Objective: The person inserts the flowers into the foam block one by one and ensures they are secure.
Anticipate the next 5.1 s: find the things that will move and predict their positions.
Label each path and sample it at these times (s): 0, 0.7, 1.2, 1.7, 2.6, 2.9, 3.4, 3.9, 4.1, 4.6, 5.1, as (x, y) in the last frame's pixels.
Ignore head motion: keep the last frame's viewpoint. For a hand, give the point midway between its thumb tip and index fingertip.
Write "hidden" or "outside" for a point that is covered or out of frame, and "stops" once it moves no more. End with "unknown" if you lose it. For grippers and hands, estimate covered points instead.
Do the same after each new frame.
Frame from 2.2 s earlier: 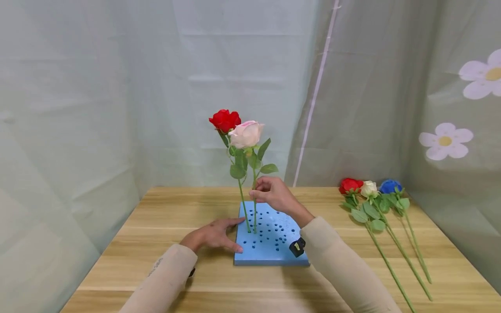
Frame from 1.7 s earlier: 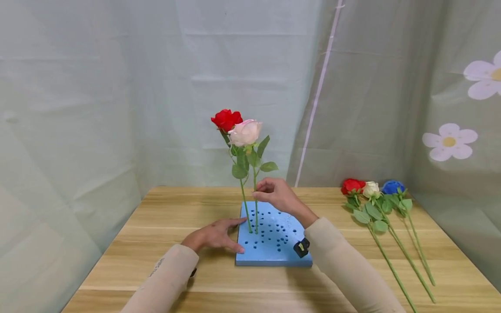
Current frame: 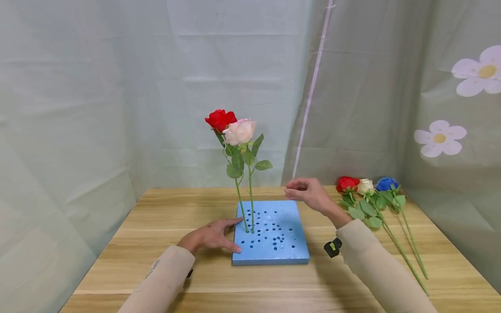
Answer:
right hand: (278, 192) (296, 195) (308, 197) (317, 199) (334, 200) (338, 208) (350, 213) (364, 213) (368, 214) (379, 214) (382, 216)

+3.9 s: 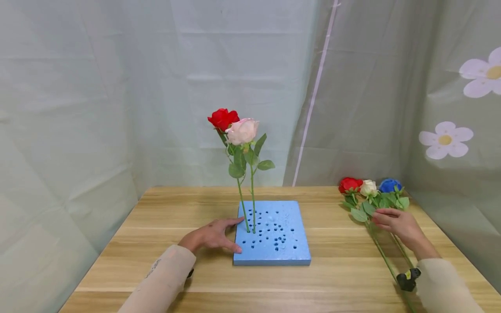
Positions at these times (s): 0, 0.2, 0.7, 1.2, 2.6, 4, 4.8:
cream white rose: (377, 203) (377, 203) (377, 203) (377, 203) (383, 216) (356, 186) (336, 168)
right hand: (367, 215) (371, 215) (382, 216) (385, 218) (374, 222) (338, 193) (317, 181)

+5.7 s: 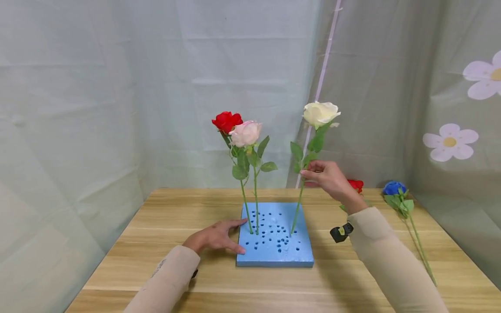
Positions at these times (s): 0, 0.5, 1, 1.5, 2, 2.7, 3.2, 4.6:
cream white rose: (308, 156) (295, 158) (287, 159) (282, 163) (277, 167) (287, 169) (287, 169) (270, 168)
right hand: (294, 174) (279, 175) (270, 178) (265, 180) (263, 186) (269, 186) (269, 188) (258, 192)

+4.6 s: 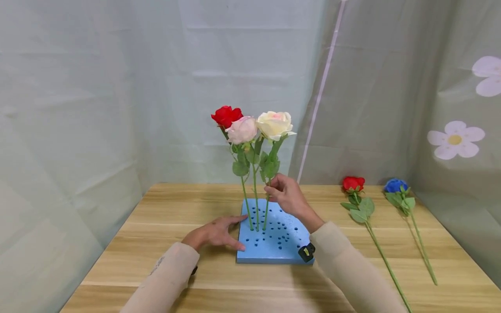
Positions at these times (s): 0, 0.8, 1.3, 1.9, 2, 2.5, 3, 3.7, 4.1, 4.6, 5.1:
right hand: (258, 189) (261, 190) (260, 189) (256, 192) (258, 190) (273, 188) (294, 189) (319, 194) (334, 198) (349, 208) (364, 221)

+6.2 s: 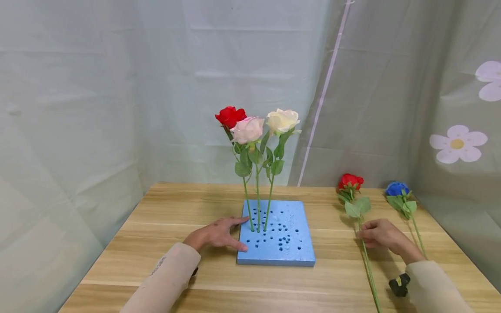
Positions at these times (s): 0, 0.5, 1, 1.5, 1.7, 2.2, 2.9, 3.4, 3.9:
long-stemmed red rose: (360, 226) (345, 200) (336, 174) (327, 166) (324, 161) (315, 150) (307, 146) (304, 147) (297, 151)
right hand: (352, 234) (336, 213) (325, 192) (315, 186) (311, 183) (301, 173) (289, 168) (285, 170) (279, 176)

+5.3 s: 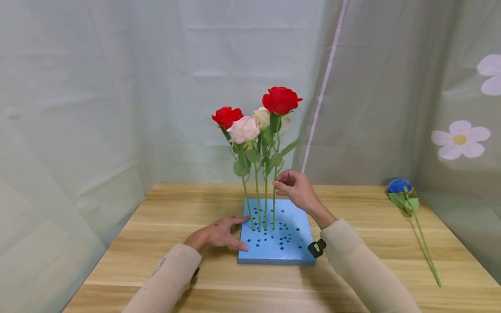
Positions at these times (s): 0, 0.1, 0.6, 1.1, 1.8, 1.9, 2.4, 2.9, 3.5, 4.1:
long-stemmed red rose: (277, 152) (278, 152) (277, 152) (287, 153) (299, 154) (298, 154) (288, 154) (281, 152) stops
right hand: (266, 183) (266, 184) (267, 184) (267, 186) (275, 178) (274, 177) (270, 176) (265, 179) (271, 183) (299, 185)

